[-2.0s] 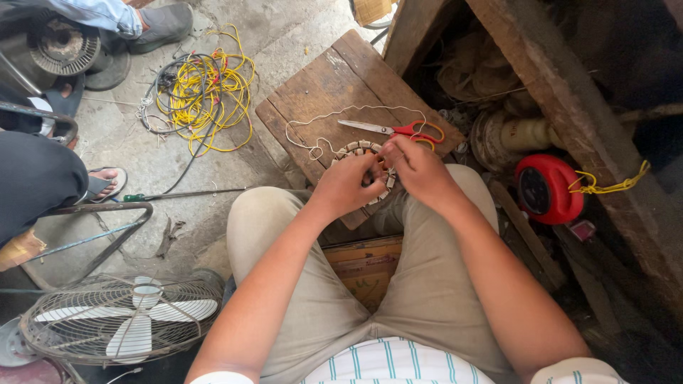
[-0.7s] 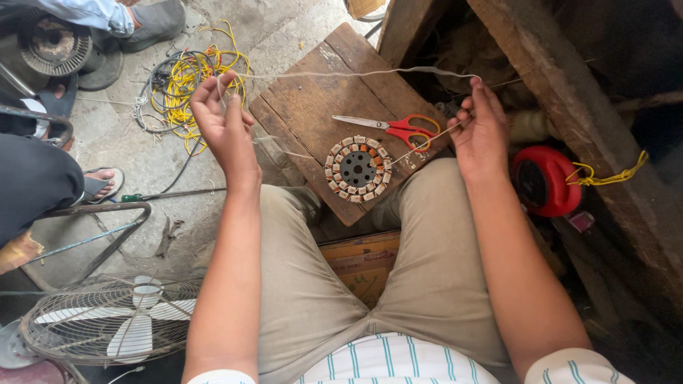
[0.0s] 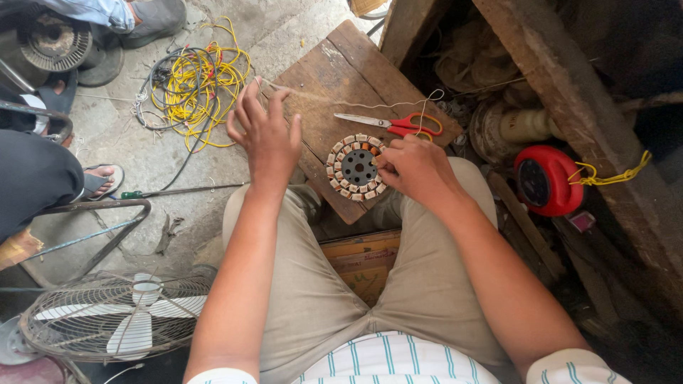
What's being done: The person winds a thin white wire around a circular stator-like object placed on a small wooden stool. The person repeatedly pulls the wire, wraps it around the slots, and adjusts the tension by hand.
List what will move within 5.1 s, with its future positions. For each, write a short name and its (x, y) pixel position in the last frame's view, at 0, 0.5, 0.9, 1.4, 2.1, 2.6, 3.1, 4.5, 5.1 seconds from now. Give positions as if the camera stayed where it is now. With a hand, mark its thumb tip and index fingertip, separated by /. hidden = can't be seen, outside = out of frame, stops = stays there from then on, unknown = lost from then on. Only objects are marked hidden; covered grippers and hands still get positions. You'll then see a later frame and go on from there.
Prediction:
thin white string: (339, 102) (340, 99) (339, 100) (338, 99) (337, 124) (317, 79) (334, 116) (335, 117) (361, 108)
left hand: (299, 119)/(286, 92) (312, 117)/(303, 105) (375, 182)/(372, 159) (383, 165)/(374, 172) (231, 91)/(275, 123) (188, 103)/(207, 67) (268, 93)/(260, 107) (297, 107)/(269, 79) (350, 141)/(346, 107)
right hand: (384, 170)/(387, 167) (376, 174)/(384, 160) (380, 155)/(385, 152) (385, 144)/(392, 157) (440, 102)/(395, 141) (438, 111)/(419, 99) (435, 98)/(428, 90) (384, 174)/(387, 167) (383, 174)/(384, 167)

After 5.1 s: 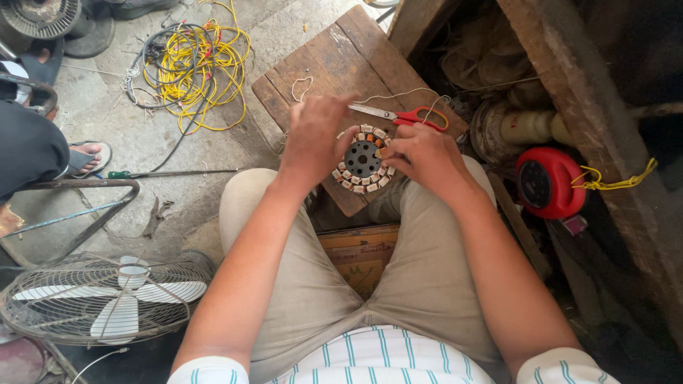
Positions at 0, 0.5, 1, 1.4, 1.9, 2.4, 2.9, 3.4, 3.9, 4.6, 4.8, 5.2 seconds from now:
thin white string: (368, 98) (336, 108) (362, 153) (349, 49) (352, 95) (338, 115) (340, 115) (339, 104) (335, 101) (336, 104) (320, 88) (333, 98)
left hand: (357, 131)/(354, 95) (385, 168)/(380, 165) (320, 98)/(338, 139) (216, 65)/(232, 43) (273, 80)/(272, 77) (288, 102)/(277, 98) (300, 104)/(295, 96) (291, 109)/(309, 89) (338, 156)/(328, 137) (334, 110)/(323, 86) (360, 135)/(357, 115) (379, 161)/(376, 154)
right hand: (387, 166)/(389, 159) (391, 140)/(392, 138) (446, 108)/(393, 157) (513, 72)/(474, 69) (474, 82)/(465, 77) (445, 107)/(466, 81) (389, 150)/(390, 142) (391, 148)/(392, 139) (390, 162)/(392, 154) (393, 152)/(396, 145) (389, 164)/(394, 156) (392, 142)/(397, 135)

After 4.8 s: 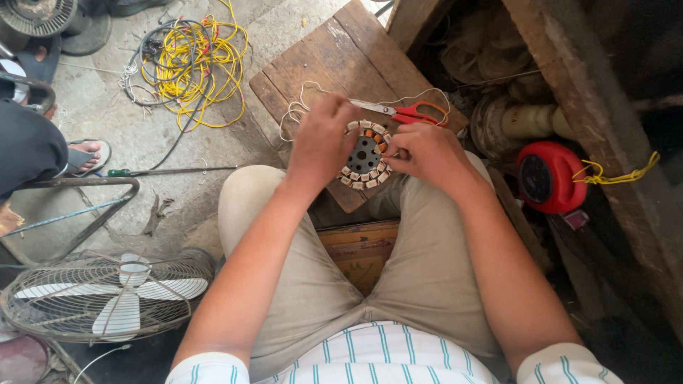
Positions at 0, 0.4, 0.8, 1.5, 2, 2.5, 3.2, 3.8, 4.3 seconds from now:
thin white string: (319, 87) (332, 98) (333, 100) (333, 98) (334, 97) (320, 86) (342, 40) (337, 101) (331, 106)
left hand: (359, 134)/(356, 114) (378, 161)/(375, 153) (386, 161)/(382, 148) (389, 160)/(380, 153) (384, 160)/(382, 157) (331, 89)/(346, 131) (208, 55)/(210, 28) (283, 76)/(272, 74) (344, 157)/(346, 140)
right hand: (388, 163)/(393, 155) (392, 142)/(396, 135) (393, 142)/(394, 134) (396, 137)/(398, 131) (395, 138)/(398, 131) (390, 131)/(379, 152) (506, 72)/(483, 66) (462, 92)/(455, 87) (383, 158)/(387, 150)

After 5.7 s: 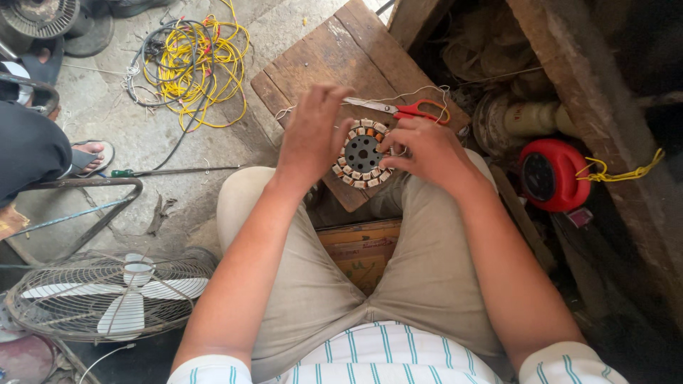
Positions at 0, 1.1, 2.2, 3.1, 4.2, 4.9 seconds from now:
thin white string: (365, 100) (332, 102) (358, 78) (347, 98) (336, 99) (334, 99)
left hand: (349, 125)/(347, 91) (384, 149)/(383, 131) (231, 70)/(270, 81) (284, 101)/(281, 82) (340, 138)/(334, 127) (361, 153)/(361, 126)
right hand: (387, 166)/(391, 150) (383, 142)/(389, 161) (508, 68)/(494, 68) (453, 92)/(454, 88) (388, 165)/(390, 153) (377, 163)/(382, 161)

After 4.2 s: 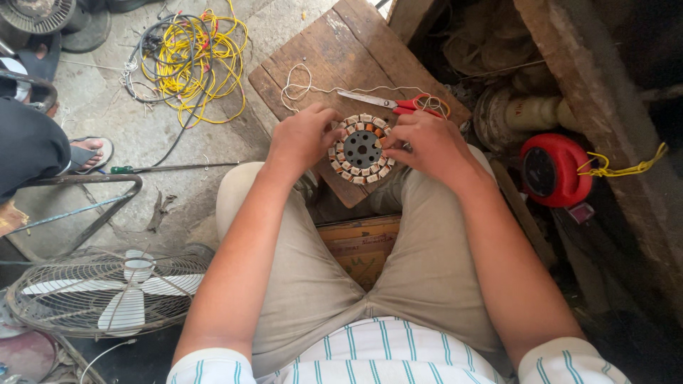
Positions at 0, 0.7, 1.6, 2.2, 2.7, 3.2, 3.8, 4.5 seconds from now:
thin white string: (336, 90) (334, 90) (358, 72) (344, 82) (341, 76) stops
left hand: (341, 130)/(335, 119) (361, 145)/(362, 118) (261, 67)/(263, 88) (263, 96)/(238, 45) (363, 152)/(367, 124) (334, 103)/(343, 98) (316, 99)/(289, 59) (339, 108)/(338, 94)
right hand: (389, 157)/(391, 146) (378, 156)/(383, 154) (517, 59)/(504, 62) (468, 75)/(472, 70) (379, 154)/(384, 146) (394, 111)/(397, 106) (388, 160)/(392, 155) (388, 160)/(394, 154)

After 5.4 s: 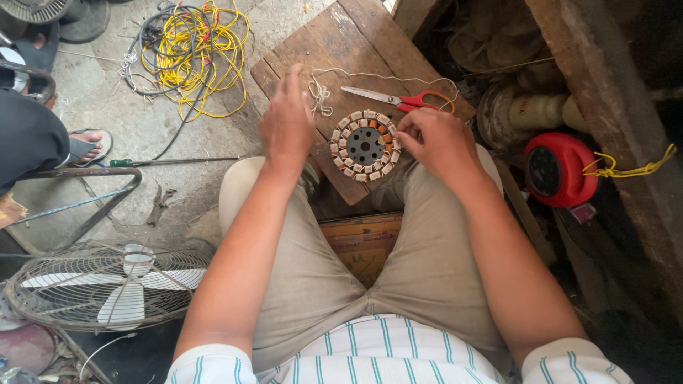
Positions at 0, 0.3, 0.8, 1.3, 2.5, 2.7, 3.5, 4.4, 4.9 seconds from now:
left hand: (308, 96)/(302, 72) (338, 106)/(345, 74) (370, 144)/(380, 129) (376, 165)/(382, 139) (293, 79)/(273, 44) (319, 103)/(306, 62) (293, 94)/(285, 78) (360, 189)/(385, 110) (389, 184)/(389, 100)
right hand: (395, 140)/(403, 132) (383, 159)/(391, 152) (386, 145)/(397, 136) (379, 144)/(378, 162) (465, 73)/(452, 74) (452, 90)/(455, 95) (400, 118)/(399, 108) (391, 156)/(391, 148) (391, 157)/(395, 148)

